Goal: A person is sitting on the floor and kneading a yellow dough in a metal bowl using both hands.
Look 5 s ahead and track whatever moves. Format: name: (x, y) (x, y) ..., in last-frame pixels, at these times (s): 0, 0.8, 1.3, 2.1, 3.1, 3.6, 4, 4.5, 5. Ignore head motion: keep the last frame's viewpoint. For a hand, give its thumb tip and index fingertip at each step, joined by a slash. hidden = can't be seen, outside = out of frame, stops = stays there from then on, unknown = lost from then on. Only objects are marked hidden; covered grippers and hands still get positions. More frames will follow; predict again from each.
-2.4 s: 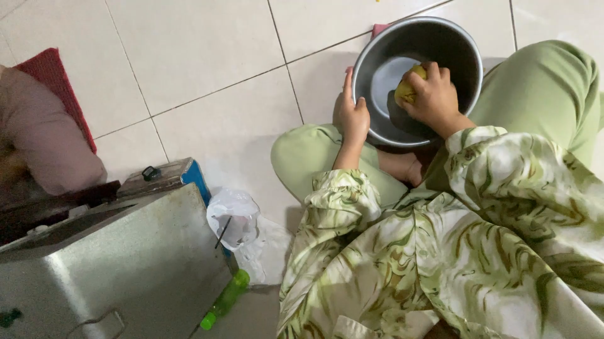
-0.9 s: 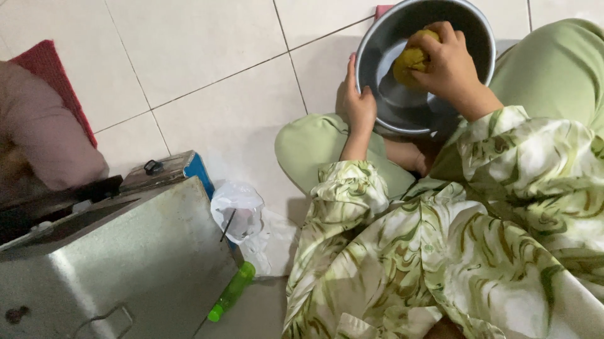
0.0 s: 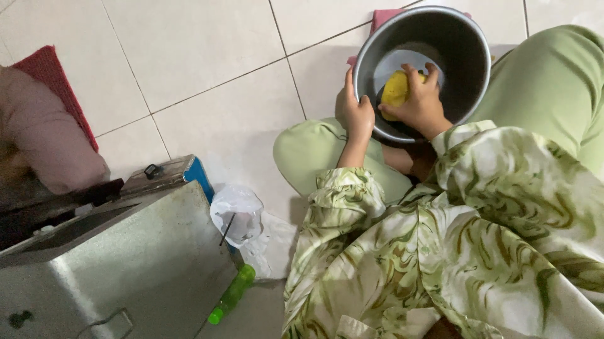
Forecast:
yellow dough: (401, 92) (398, 84) (398, 87) (402, 86) (408, 92) (402, 93) (423, 82) (397, 93) (393, 98)
metal bowl: (421, 75) (419, 76) (418, 85) (425, 88) (422, 94) (422, 94) (421, 93) (419, 89) (418, 99)
left hand: (360, 103)/(352, 68) (360, 99)/(353, 68) (360, 103)/(350, 74) (372, 97)/(358, 72) (370, 95)/(358, 77) (369, 101)/(361, 80) (368, 103)/(358, 80) stops
right hand: (386, 111)/(406, 64) (424, 105)/(379, 80) (402, 111)/(400, 68) (403, 108)/(412, 62) (402, 104)/(408, 63) (398, 109)/(402, 72) (418, 90)/(421, 45) (401, 120)/(390, 76) (394, 123)/(394, 77)

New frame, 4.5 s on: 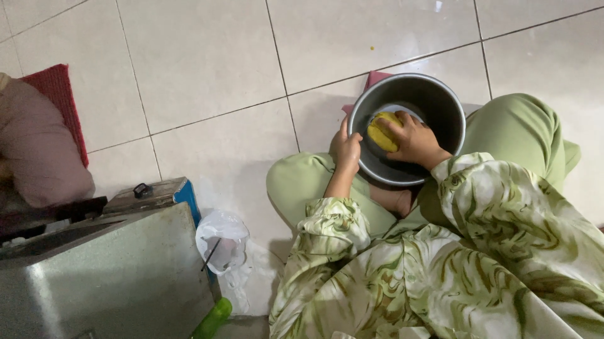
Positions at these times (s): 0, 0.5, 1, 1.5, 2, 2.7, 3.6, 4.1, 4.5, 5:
yellow dough: (386, 132) (383, 136) (392, 145) (395, 137) (392, 145) (392, 141) (388, 140) (380, 147) (383, 143) (389, 137)
right hand: (390, 156)/(380, 117) (383, 159)/(384, 118) (394, 166)/(389, 132) (397, 151)/(396, 116) (393, 161)/(391, 128) (395, 158)/(389, 129) (390, 155)/(388, 124) (384, 162)/(380, 128) (389, 159)/(390, 125) (390, 153)/(390, 119)

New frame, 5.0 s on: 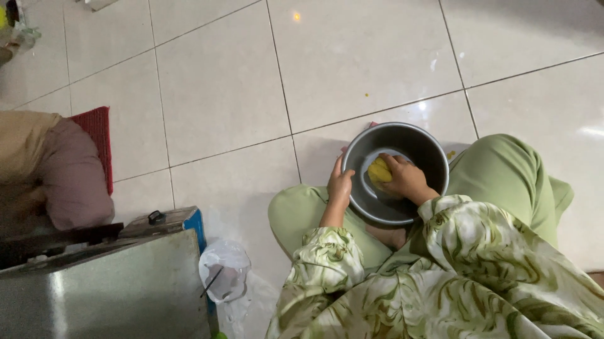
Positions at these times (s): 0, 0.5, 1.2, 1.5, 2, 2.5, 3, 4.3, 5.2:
yellow dough: (381, 170) (383, 172) (384, 167) (383, 174) (392, 173) (382, 166) (401, 179) (389, 168) (396, 179)
left hand: (354, 167)/(346, 152) (353, 168)/(345, 152) (351, 166)/(344, 152) (352, 168)/(346, 155) (352, 169)/(345, 156) (352, 167)/(345, 155) (388, 182)/(396, 168) (386, 192)/(391, 162) (391, 197)/(412, 171)
right hand: (383, 185)/(382, 154) (386, 190)/(381, 151) (392, 186)/(383, 163) (384, 191)/(389, 156) (389, 180)/(396, 152) (385, 184)/(384, 151) (397, 164)/(394, 150) (418, 154)/(423, 131) (419, 154)/(424, 129)

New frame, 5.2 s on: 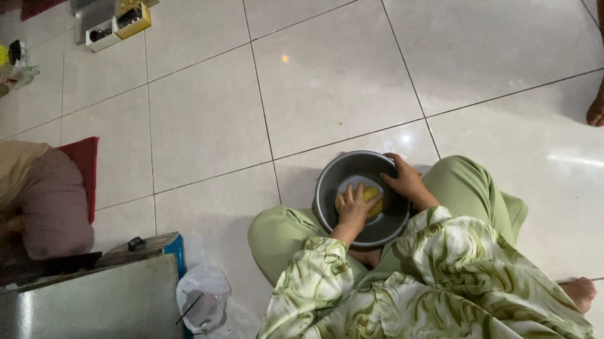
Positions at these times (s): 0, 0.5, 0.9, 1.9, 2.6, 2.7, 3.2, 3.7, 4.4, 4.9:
yellow dough: (366, 202) (361, 183) (370, 194) (368, 190) (371, 204) (370, 202) (365, 190) stops
left hand: (363, 219)/(379, 194) (361, 201)/(371, 173) (370, 213)/(367, 175) (363, 205)/(370, 172) (367, 220)/(370, 185) (367, 219)/(369, 185) (358, 204)/(363, 172) (359, 205)/(360, 169) (364, 203)/(364, 177) (379, 195)/(371, 178)

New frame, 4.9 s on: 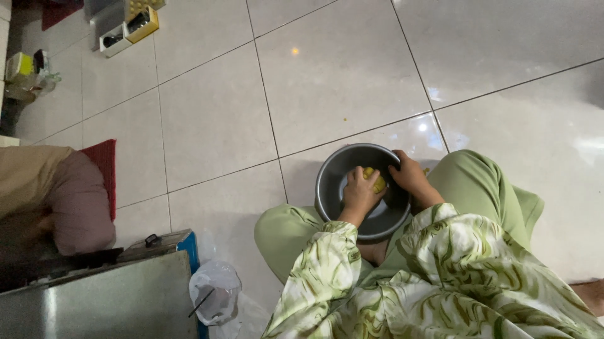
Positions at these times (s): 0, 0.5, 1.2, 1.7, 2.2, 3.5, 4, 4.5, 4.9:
yellow dough: (372, 182) (369, 184) (347, 189) (344, 185) (362, 195) (347, 184) (351, 193) (347, 180) (356, 188)
left hand: (385, 191)/(376, 174) (371, 204)/(367, 176) (326, 177)/(322, 166) (321, 179)/(321, 159) (322, 182)/(320, 163) stops
right hand: (391, 168)/(393, 154) (391, 168)/(394, 153) (349, 209)/(340, 185) (343, 200)/(340, 171) (364, 211)/(368, 177) (351, 188)/(350, 170) (349, 210)/(345, 181) (347, 194)/(347, 167) (360, 210)/(346, 178)

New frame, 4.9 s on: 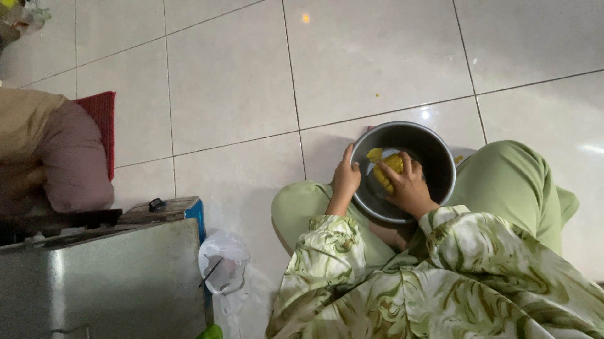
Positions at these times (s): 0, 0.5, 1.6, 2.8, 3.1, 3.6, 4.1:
yellow dough: (390, 171) (385, 154) (396, 169) (393, 181) (390, 176) (385, 168) (379, 169)
right hand: (391, 195)/(381, 160) (387, 174)/(383, 144) (400, 192)/(394, 152) (395, 173)/(389, 159) (389, 195)/(383, 163) (391, 183)/(387, 156) (382, 182)/(378, 152)

